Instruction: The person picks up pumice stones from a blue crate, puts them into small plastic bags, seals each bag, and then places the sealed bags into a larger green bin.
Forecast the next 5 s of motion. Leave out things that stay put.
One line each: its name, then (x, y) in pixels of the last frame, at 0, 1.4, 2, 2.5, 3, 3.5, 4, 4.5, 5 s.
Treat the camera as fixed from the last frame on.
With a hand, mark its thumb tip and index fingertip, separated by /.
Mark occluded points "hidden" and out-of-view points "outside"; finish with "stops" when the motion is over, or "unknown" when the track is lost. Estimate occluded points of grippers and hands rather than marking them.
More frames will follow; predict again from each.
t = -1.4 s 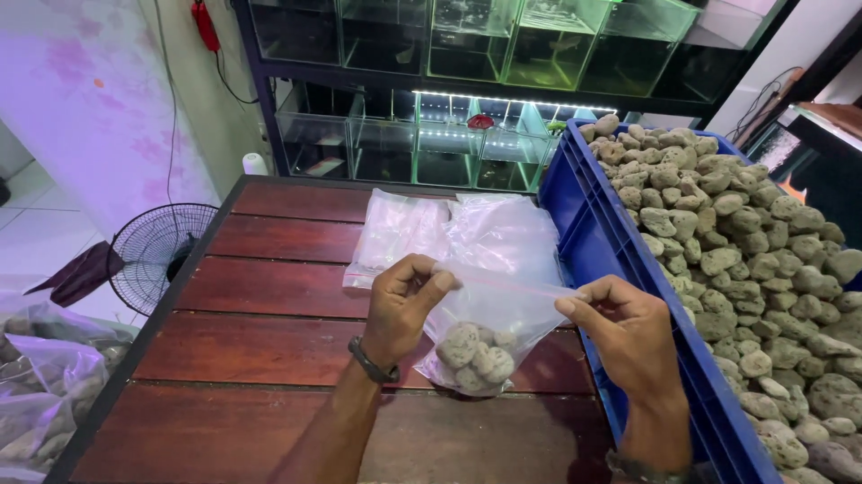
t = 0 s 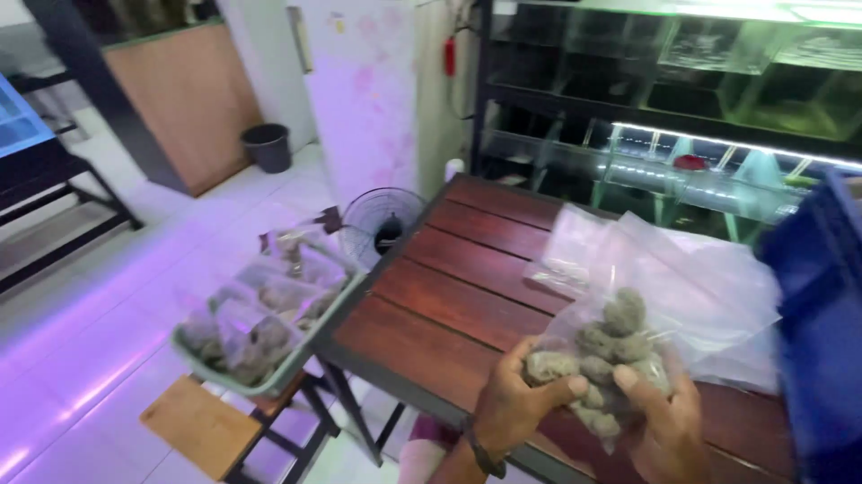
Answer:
clear zip bag of pumice stones: (599, 360) (325, 212) (326, 249) (319, 252) (319, 252) hidden hidden hidden hidden
clear zip bag with red seal strip: hidden hidden hidden (626, 351) (626, 351) (626, 351) (626, 351) (627, 374) (695, 377)
left hand: (582, 382)/(565, 349) (322, 288)/(321, 288) (340, 274)/(314, 258) (336, 264)/(327, 259) (560, 304)/(550, 307) (604, 321)/(590, 319) (611, 335)/(589, 309) (619, 315)/(604, 318) (691, 366)/(674, 361)
right hand: (620, 373)/(626, 330) (313, 232)/(333, 232) (345, 256)/(350, 256) (388, 215)/(390, 216) (645, 341)/(652, 335) (729, 441)/(732, 432) (674, 408)/(679, 401) (640, 403)/(668, 389) (713, 375)/(686, 364)

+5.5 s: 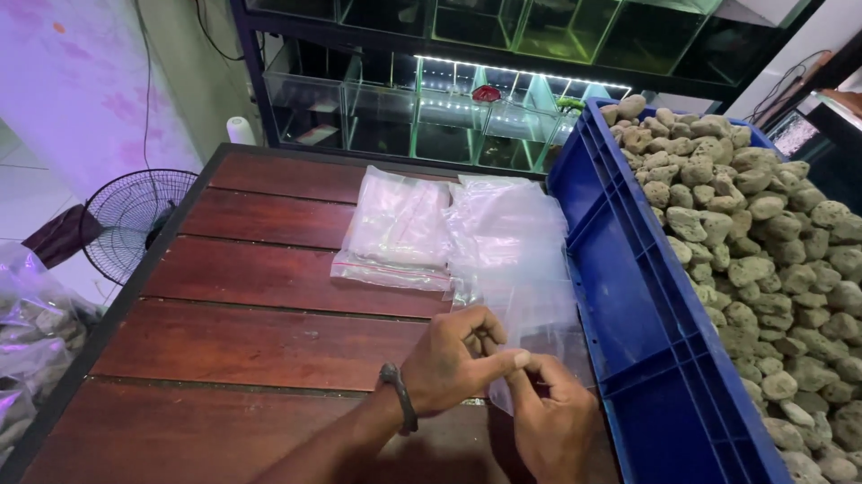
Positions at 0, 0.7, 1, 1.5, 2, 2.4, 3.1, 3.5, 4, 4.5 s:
clear zip bag with red seal strip: (528, 343) (523, 354) (523, 352) (518, 344) (524, 316) (536, 345) (548, 349) (601, 395) (592, 350) (632, 342)
left hand: (527, 358)/(497, 353) (508, 355)/(499, 362) (507, 356)/(500, 359) (514, 347)/(494, 363) (515, 361)/(501, 367) (502, 357)/(486, 361) (549, 368)/(535, 356) outside/(586, 454) (622, 356)/(622, 337) (639, 342)/(616, 333)
right hand: (509, 361)/(511, 362) (513, 368)/(513, 373) (520, 365)/(514, 362) (519, 363)/(517, 361) (529, 357)/(519, 349) (591, 344)/(588, 334) (540, 382)/(559, 385) (625, 458)/(632, 415) (639, 346)/(622, 310) (685, 208)/(692, 159)

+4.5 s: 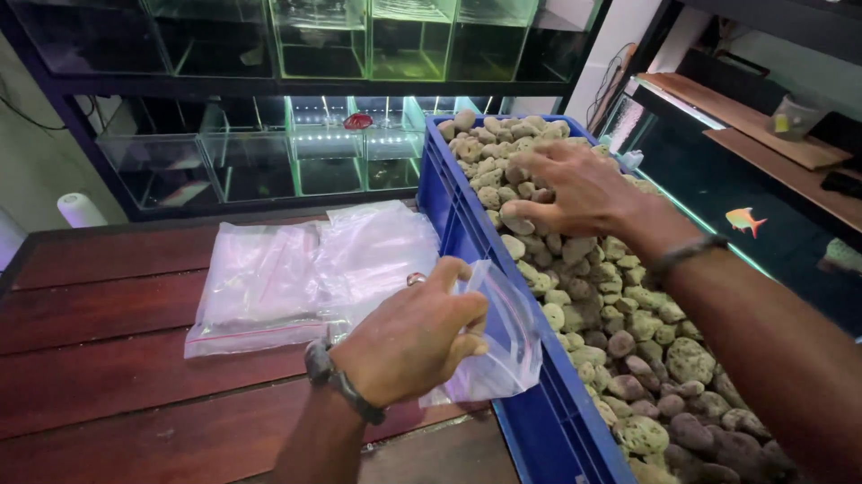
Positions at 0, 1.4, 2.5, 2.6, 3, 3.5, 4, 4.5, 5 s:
clear zip bag with red seal strip: (488, 347) (502, 405) (503, 399) (505, 400) (500, 400) (503, 399) (488, 405) (477, 379) (491, 371)
handful of pumice stones: hidden hidden (611, 296) (610, 298) (606, 303) (623, 269) (524, 297) (452, 402) (449, 411)
left hand: (485, 348)/(463, 346) (513, 370)/(490, 359) (512, 362)/(485, 351) (509, 363)/(487, 350) (508, 362)/(485, 351) (510, 362)/(490, 350) (515, 350)/(497, 339) (505, 345)/(482, 336) (509, 349)/(479, 339)
right hand: (507, 210)/(509, 163) (575, 318)/(575, 260) (592, 305)/(600, 293) (593, 305)/(600, 295) (593, 318)/(594, 306) (609, 278)/(608, 275) (506, 328)/(501, 340) (482, 304)/(484, 333) (548, 364)/(520, 274)

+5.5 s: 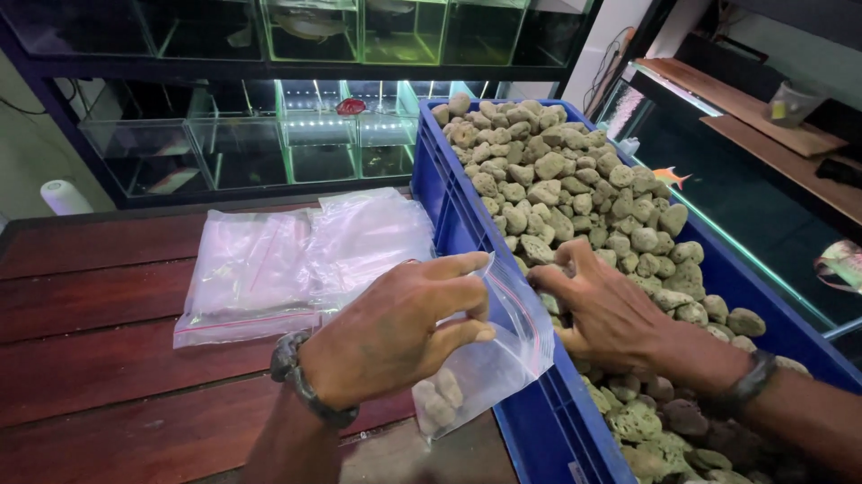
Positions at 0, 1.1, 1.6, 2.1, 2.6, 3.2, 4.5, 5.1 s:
handful of pumice stones: (555, 304) (599, 257) (510, 340) hidden hidden hidden hidden hidden
handful of pumice stones: hidden hidden hidden hidden (588, 334) (604, 311) (536, 302) hidden
right hand: (524, 330)/(531, 281) (565, 263)/(557, 251) (482, 321)/(480, 320) (558, 360)/(540, 277) (568, 371)/(569, 313) (585, 329)/(588, 321) (463, 265)/(457, 297) (543, 250)/(532, 194)

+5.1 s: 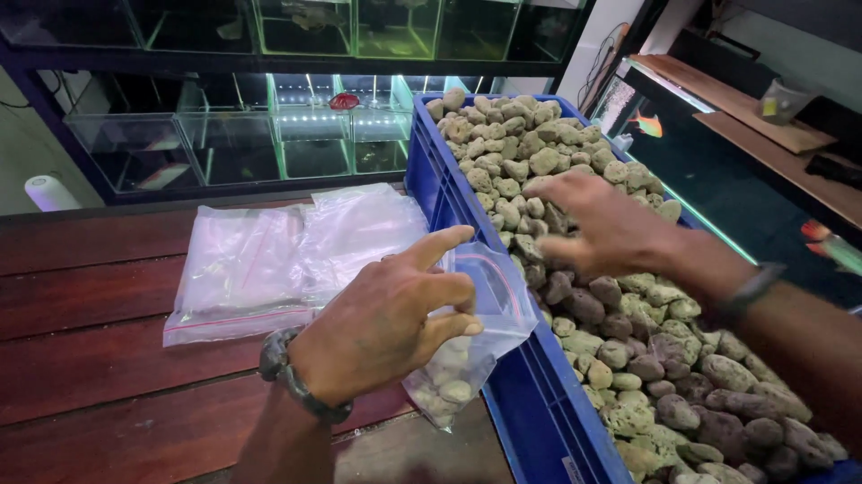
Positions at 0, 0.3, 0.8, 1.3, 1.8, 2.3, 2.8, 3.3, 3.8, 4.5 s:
clear zip bag with red seal strip: (465, 347) (465, 344) (465, 346) (464, 346) (463, 345) (458, 347) (459, 343) (462, 344) (455, 351) (344, 357)
handful of pumice stones: hidden hidden (526, 229) (526, 244) (559, 232) (488, 274) hidden hidden hidden hidden
left hand: (475, 330)/(453, 322) (475, 331)/(455, 322) (478, 333)/(458, 325) (477, 335)/(456, 326) (477, 330)/(458, 321) (478, 325)/(465, 317) (475, 319)/(454, 310) (480, 325)/(458, 311) (476, 320)/(457, 317) (279, 322)/(270, 321)
right hand: (538, 245)/(527, 189) (513, 259)/(498, 207) (510, 257)/(508, 222) (508, 256)/(521, 232) (543, 198)/(542, 214) (476, 221)/(471, 243) (536, 239)/(531, 242) (555, 297)/(560, 288) (499, 355)/(481, 307) (412, 297)/(419, 290)

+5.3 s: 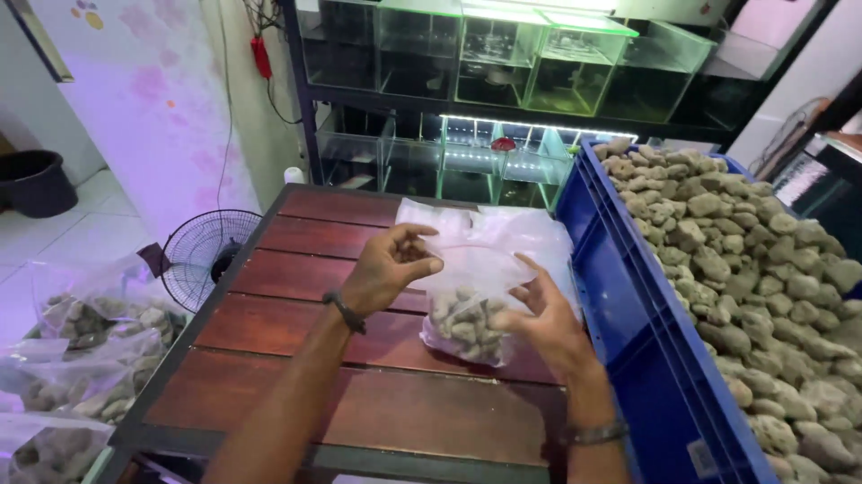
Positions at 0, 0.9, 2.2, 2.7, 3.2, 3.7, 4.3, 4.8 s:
clear zip bag with red seal strip: (471, 304) (465, 294) (492, 313) stops
left hand: (441, 266)/(435, 231) (411, 247)/(407, 243) (493, 263)/(494, 268) (507, 284)/(502, 278) (502, 288)/(499, 283) (501, 282)/(501, 284) (492, 283)/(494, 285) (426, 243)/(436, 250)
right hand: (488, 324)/(516, 255) (517, 248)/(516, 252) (525, 267)/(528, 265) (517, 285)/(521, 281) (506, 287)/(522, 264) (517, 287)/(515, 286) (510, 284)/(505, 292) (531, 287)/(530, 298)

